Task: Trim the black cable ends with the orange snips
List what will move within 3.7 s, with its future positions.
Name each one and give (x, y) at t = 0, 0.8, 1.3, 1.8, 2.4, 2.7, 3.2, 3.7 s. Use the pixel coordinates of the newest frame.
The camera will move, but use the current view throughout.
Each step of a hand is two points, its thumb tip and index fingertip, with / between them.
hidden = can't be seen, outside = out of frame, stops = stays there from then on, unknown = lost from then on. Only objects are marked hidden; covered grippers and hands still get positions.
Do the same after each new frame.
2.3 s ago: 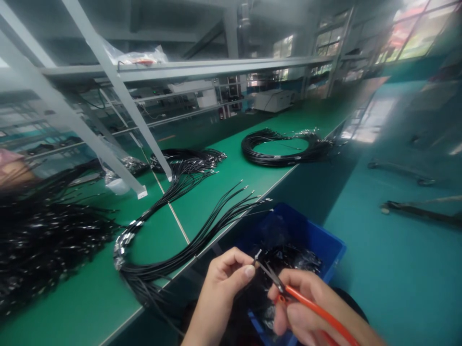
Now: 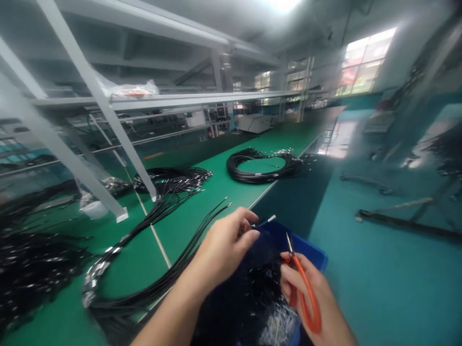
orange snips: (301, 279) (299, 283) (287, 290) (275, 291) (272, 287) stops
black cable with metal tip: (260, 224) (273, 285) (262, 289) (249, 285) (248, 280) (248, 280) (247, 284) (249, 288)
left hand: (253, 233)/(258, 226) (276, 290)/(274, 297) (266, 290)/(263, 296) (249, 278)/(251, 285) (237, 282)/(248, 281) (248, 291)/(252, 293) (250, 290)/(248, 302) (253, 295)/(250, 306)
right hand: (283, 260)/(283, 256) (278, 271)/(285, 256) (269, 276)/(271, 265) (257, 280)/(264, 266) (256, 272)/(259, 264) (255, 271)/(256, 264) (250, 271)/(259, 258) (249, 273)/(258, 260)

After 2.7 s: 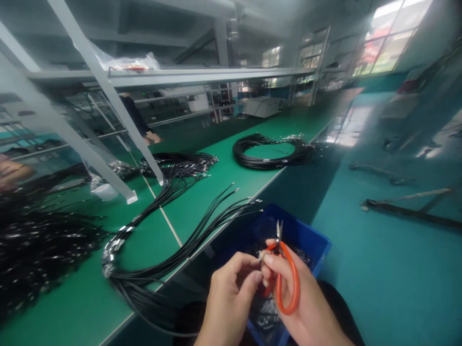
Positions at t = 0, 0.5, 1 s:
left hand: (260, 270)/(264, 272) (263, 270)/(260, 280) (265, 274)/(262, 284)

